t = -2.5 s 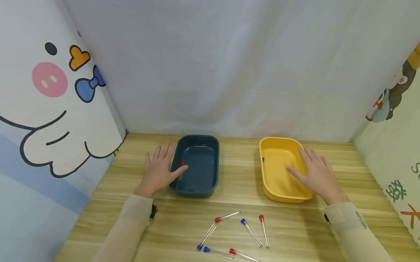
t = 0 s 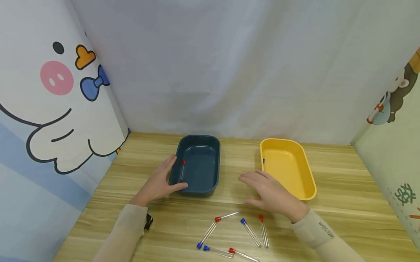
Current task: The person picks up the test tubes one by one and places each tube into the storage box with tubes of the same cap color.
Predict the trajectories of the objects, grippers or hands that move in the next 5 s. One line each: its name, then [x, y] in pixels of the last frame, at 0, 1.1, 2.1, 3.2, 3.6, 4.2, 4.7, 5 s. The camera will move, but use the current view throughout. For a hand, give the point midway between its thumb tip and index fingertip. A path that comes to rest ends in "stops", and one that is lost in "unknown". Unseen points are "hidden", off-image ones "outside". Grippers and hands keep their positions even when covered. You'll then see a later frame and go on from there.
red-capped test tube: [227, 216] [227, 216] [226, 215] [229, 199] [233, 184] [235, 178] [232, 174] [233, 172]
right hand: [237, 186] [226, 202] [220, 210] [224, 194] [227, 180] [227, 173] [223, 168] [224, 166]

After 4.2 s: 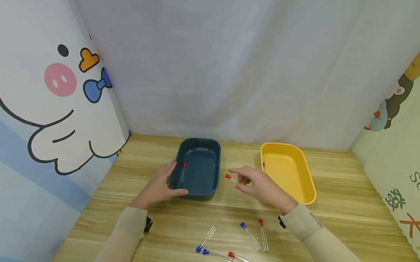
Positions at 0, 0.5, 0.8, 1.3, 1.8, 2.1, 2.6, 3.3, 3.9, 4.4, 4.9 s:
red-capped test tube: [236, 182] [233, 178] [234, 175] [232, 172] [221, 162] [213, 160] [205, 158] [196, 158] [191, 161] [191, 166] [192, 171]
right hand: [228, 177] [224, 171] [225, 169] [224, 166] [214, 157] [207, 155] [199, 154] [191, 151] [187, 155] [188, 160] [188, 164]

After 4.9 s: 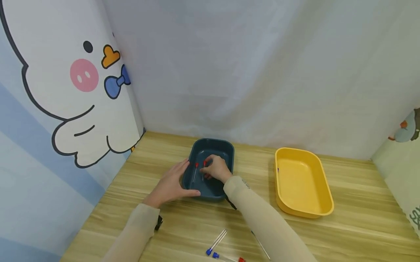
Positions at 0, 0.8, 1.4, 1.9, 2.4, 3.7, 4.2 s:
right hand: [200, 164] [200, 164] [200, 161] [203, 158] [214, 155] [236, 178] [253, 196]

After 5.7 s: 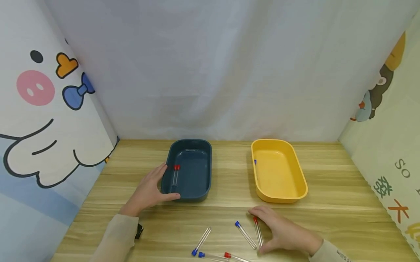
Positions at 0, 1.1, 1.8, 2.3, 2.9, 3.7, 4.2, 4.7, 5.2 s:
red-capped test tube: [259, 232] [259, 232] [251, 224] [242, 210] [233, 194] [217, 172] [207, 163] [196, 159] [190, 157]
right hand: [247, 224] [248, 228] [241, 217] [233, 204] [226, 189] [211, 168] [201, 160] [191, 155] [186, 155]

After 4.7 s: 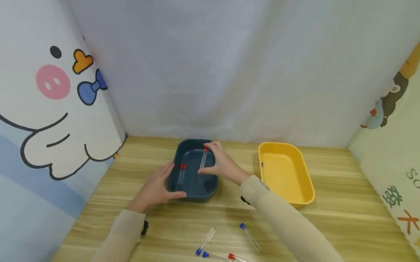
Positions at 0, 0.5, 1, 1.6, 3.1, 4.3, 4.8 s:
red-capped test tube: [203, 159] [197, 157] [189, 161] [188, 167] [187, 174] stops
right hand: [199, 155] [194, 155] [186, 158] [184, 164] [186, 161] [212, 162] [220, 170]

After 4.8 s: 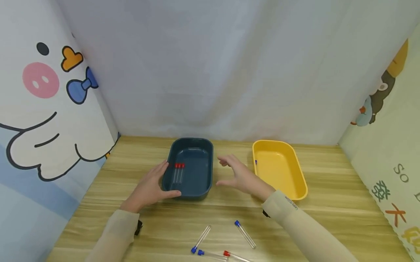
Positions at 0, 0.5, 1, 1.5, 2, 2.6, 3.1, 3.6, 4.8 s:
red-capped test tube: [238, 258] [238, 258] [238, 258] [238, 258] [235, 256] [234, 252] [236, 246] [237, 229] [238, 201]
right hand: [214, 168] [222, 184] [226, 208] [225, 230] [224, 245] [225, 246] [225, 239] [227, 222] [226, 191]

